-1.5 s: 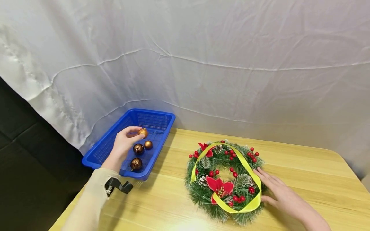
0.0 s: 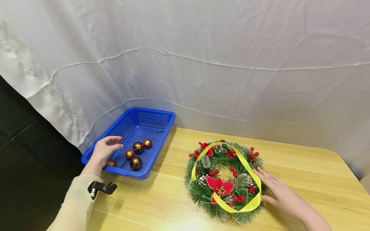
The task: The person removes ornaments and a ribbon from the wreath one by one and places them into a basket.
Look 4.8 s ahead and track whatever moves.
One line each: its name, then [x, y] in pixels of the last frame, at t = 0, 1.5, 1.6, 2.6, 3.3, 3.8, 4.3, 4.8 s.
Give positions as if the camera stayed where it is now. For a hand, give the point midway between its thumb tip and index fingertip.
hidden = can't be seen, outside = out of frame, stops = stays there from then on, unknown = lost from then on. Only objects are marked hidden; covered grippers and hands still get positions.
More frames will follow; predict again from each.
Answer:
yellow ribbon: [243, 160] [243, 160] [243, 160] [243, 160] [242, 159] [237, 160] [227, 155] [218, 150]
left hand: [123, 141] [205, 132] [212, 134] [223, 145] [221, 139] [211, 133] [199, 130] [185, 125]

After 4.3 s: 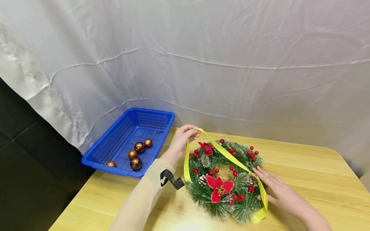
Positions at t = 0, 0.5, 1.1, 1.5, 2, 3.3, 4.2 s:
yellow ribbon: [227, 154] [217, 149] [216, 158] [217, 156] [217, 156] [216, 158] [170, 145]
left hand: [199, 129] [184, 125] [193, 133] [204, 138] [208, 137] [214, 136] [174, 108]

